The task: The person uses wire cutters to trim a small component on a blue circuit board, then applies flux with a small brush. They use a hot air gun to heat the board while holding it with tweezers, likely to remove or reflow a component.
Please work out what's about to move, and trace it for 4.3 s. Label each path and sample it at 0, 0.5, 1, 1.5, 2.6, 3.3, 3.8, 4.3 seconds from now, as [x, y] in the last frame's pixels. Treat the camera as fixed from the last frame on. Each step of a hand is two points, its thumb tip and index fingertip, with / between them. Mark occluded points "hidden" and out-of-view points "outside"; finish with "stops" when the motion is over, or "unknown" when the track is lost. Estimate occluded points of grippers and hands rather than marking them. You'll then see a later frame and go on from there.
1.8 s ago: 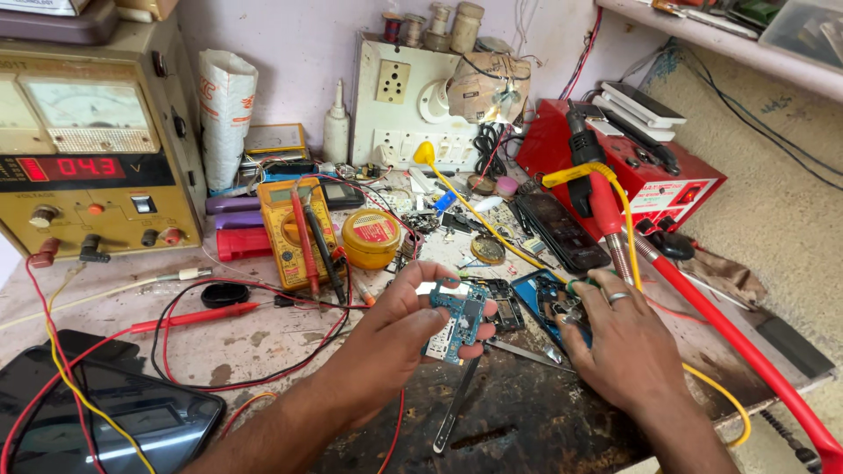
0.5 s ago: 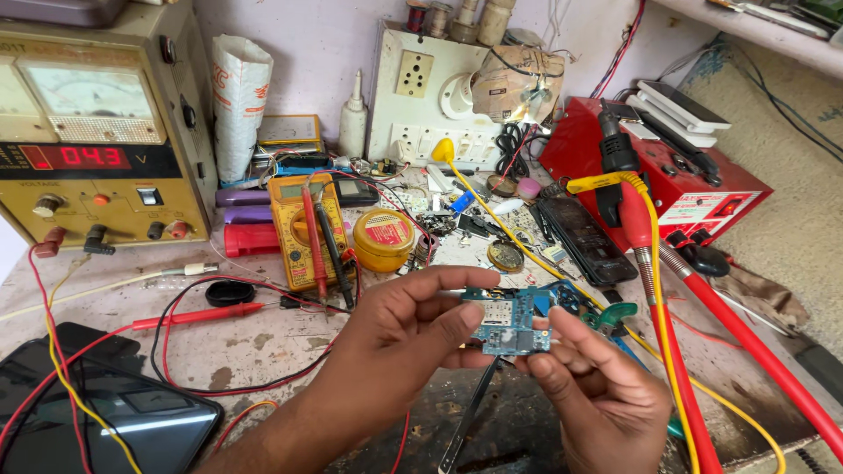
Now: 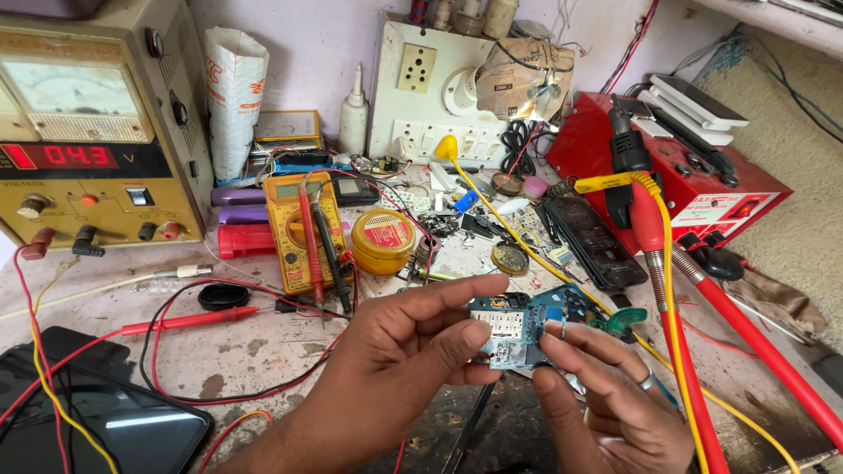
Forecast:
blue circuit board: [516, 330] [476, 331] [474, 334] [501, 340] [539, 340] [504, 319] [506, 315] [517, 328]
black tweezers: [470, 427] [470, 427] [521, 418] [525, 435] stops
left hand: [480, 333]/[505, 283] [452, 322]/[460, 302] [458, 331]/[458, 311] [489, 356]/[508, 308] [506, 368]/[529, 292] [505, 374]/[501, 265] [506, 368]/[495, 259] [521, 388]/[509, 267]
right hand: [543, 376]/[556, 342] [488, 390]/[518, 363] [499, 402]/[509, 379] [523, 371]/[553, 313] [576, 399]/[613, 327] [537, 367]/[569, 301] [535, 364]/[570, 299] [554, 385]/[586, 315]

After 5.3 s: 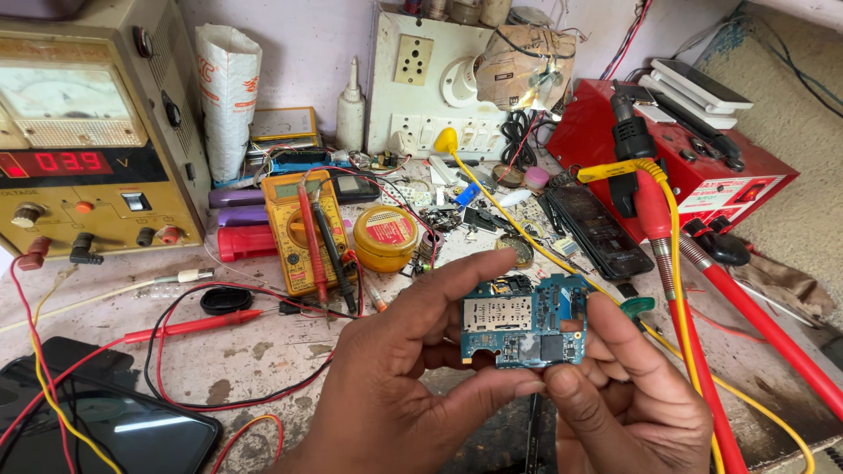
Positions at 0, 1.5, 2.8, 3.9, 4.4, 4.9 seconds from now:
left hand: [527, 388]/[506, 258] [523, 403]/[493, 307] [518, 384]/[494, 314] [509, 374]/[490, 319] [512, 380]/[497, 311] [500, 367]/[508, 314]
right hand: [564, 379]/[597, 306] [588, 374]/[585, 332] [586, 373]/[585, 337] [586, 372]/[587, 342] [586, 377]/[594, 347] [581, 382]/[591, 350]

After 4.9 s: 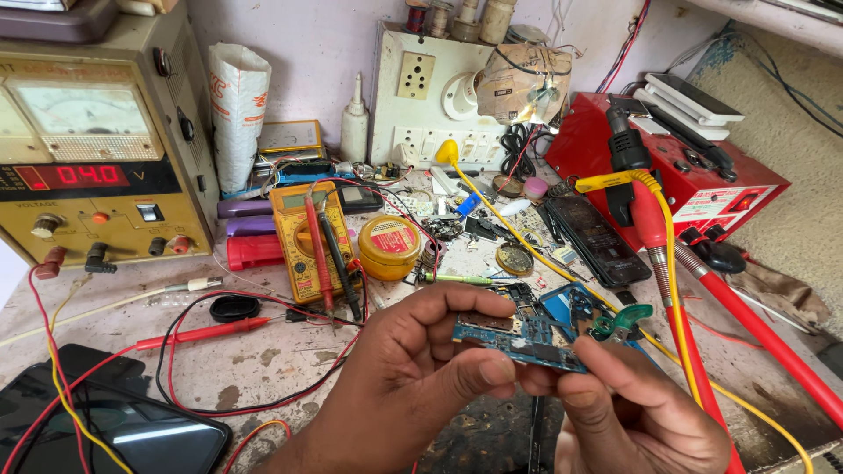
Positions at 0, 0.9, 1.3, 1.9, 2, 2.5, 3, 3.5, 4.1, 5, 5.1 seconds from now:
blue circuit board: [520, 341] [484, 339] [476, 371] [437, 393] stops
yellow flux tub: [389, 255] [389, 255] [389, 255] [389, 255] [389, 255] [389, 255] [409, 266] [404, 268] [397, 267] [410, 258] [411, 256]
yellow tub lid with red label: [389, 240] [389, 240] [389, 240] [389, 240] [389, 240] [389, 240] [406, 253] [388, 218] [375, 230] [386, 259] [387, 258]
thin flat metal applicator tool: hidden hidden hidden [536, 368] [536, 368] [536, 368] [547, 371] [587, 251] [481, 232] [457, 248] [460, 248]
left hand: [501, 365]/[509, 316] [477, 373]/[459, 303] [394, 409]/[367, 387] [392, 322]/[380, 312] [391, 297]/[387, 282] [434, 283]/[377, 232] [420, 296]/[379, 233] [428, 256]/[354, 200] [388, 255]/[376, 207] [397, 296]/[396, 237] [396, 293]/[396, 235]
right hand: [579, 382]/[589, 351] [523, 365]/[528, 335] [511, 392]/[512, 363] [527, 389]/[533, 377] [530, 394]/[551, 396] [544, 378]/[550, 368] [548, 371]/[546, 354] [576, 258]/[566, 250] [496, 216]/[489, 214] [468, 241]/[470, 237] [471, 242]/[473, 238]

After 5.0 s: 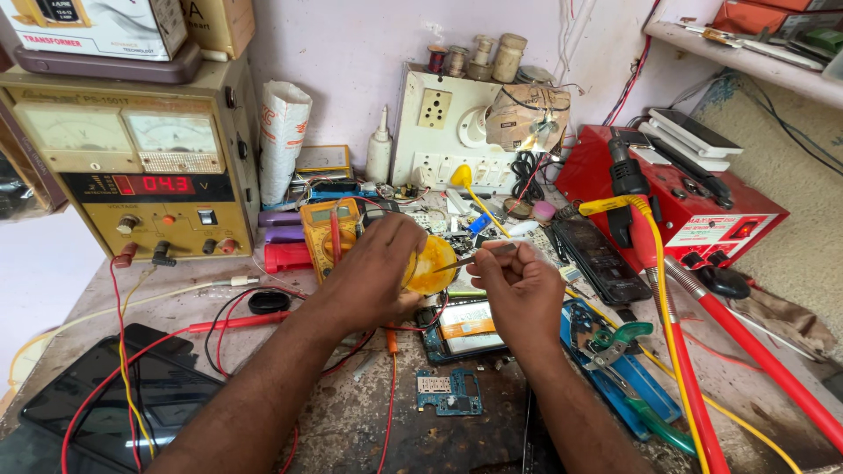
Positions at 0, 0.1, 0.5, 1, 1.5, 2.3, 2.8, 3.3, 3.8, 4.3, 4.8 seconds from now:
yellow tub lid with red label: [408, 266] [409, 266] [412, 264] [412, 263] [412, 263] [413, 263] [414, 262] [416, 259] [407, 242] [408, 247] [409, 252]
thin flat metal applicator tool: [472, 259] [474, 259] [470, 260] [473, 259] [474, 261] [468, 261] [477, 259] [492, 254] [500, 249] [552, 238] [556, 249]
left hand: [417, 300]/[418, 246] [416, 297]/[418, 245] [420, 295]/[421, 240] [429, 294]/[418, 238] [429, 295]/[421, 236] [434, 291]/[421, 230] [433, 292]/[421, 231] [436, 286]/[420, 230] [440, 287]/[404, 214] [452, 314]/[426, 246] [484, 280]/[441, 195]
right hand: [482, 253]/[484, 250] [484, 254]/[486, 251] [478, 255]/[481, 252] [487, 251]/[491, 250] [483, 254]/[486, 254] [469, 258]/[474, 254] [487, 251]/[490, 249] [509, 245]/[511, 243] [522, 244]/[522, 242] [564, 235]/[564, 234] [575, 245]/[574, 243]

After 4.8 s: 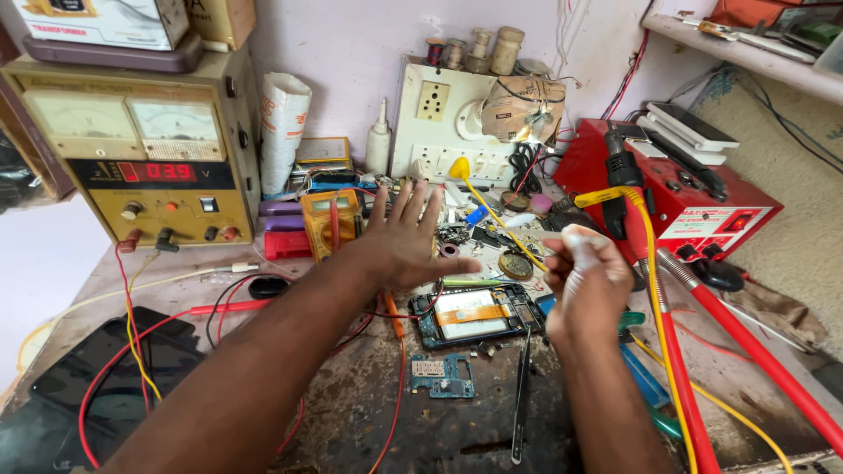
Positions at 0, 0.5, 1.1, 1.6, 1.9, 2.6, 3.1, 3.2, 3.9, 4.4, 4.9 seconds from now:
thin flat metal applicator tool: [553, 238] [541, 384] [508, 432] [520, 437] [515, 433] [511, 433] [502, 433] [505, 436] [514, 430] stops
left hand: [481, 268]/[439, 183] [435, 417]/[435, 355] [439, 410]/[419, 377] [439, 406]/[418, 378] [438, 405]/[417, 377] [438, 403]/[416, 373] [438, 403]/[420, 373] [437, 404]/[421, 372] [440, 405]/[423, 366] [438, 406]/[428, 362] [440, 403]/[434, 357]
right hand: [572, 234]/[572, 232] [561, 382]/[564, 378] outside/[551, 459] [567, 464]/[544, 453] outside/[540, 459] outside/[546, 468] [527, 464]/[535, 450] outside/[527, 466] [537, 467]/[546, 455] outside/[536, 465] outside/[518, 467]

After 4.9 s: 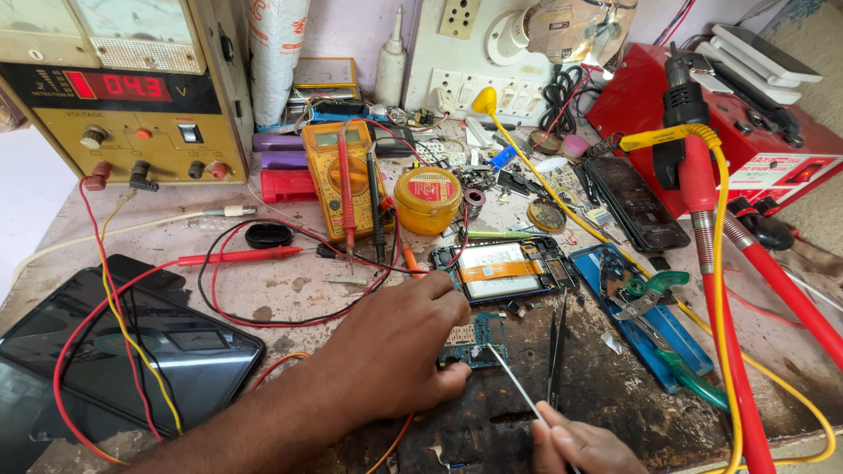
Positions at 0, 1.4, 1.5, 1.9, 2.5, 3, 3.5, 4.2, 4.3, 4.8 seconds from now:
blue circuit board: [473, 341] [469, 355] [469, 353] [469, 353] [465, 353] [466, 354] [464, 355] [466, 357] [466, 354] [466, 349]
thin flat metal applicator tool: [527, 398] [575, 390] [576, 388] [564, 378] [558, 387] [553, 390] [562, 390] [576, 383] stops
left hand: [462, 375]/[455, 323] [447, 384]/[450, 338] [450, 385]/[447, 338] [449, 384]/[447, 336] [451, 385]/[442, 337] [449, 386]/[440, 339] [449, 387]/[440, 340] [451, 388]/[445, 339] stops
right hand: [542, 450]/[533, 431] [602, 405]/[613, 402] [603, 401]/[616, 401] [589, 390]/[599, 391] [596, 407]/[598, 389] [586, 412]/[590, 395] [591, 408]/[597, 400] [607, 399]/[605, 384] stops

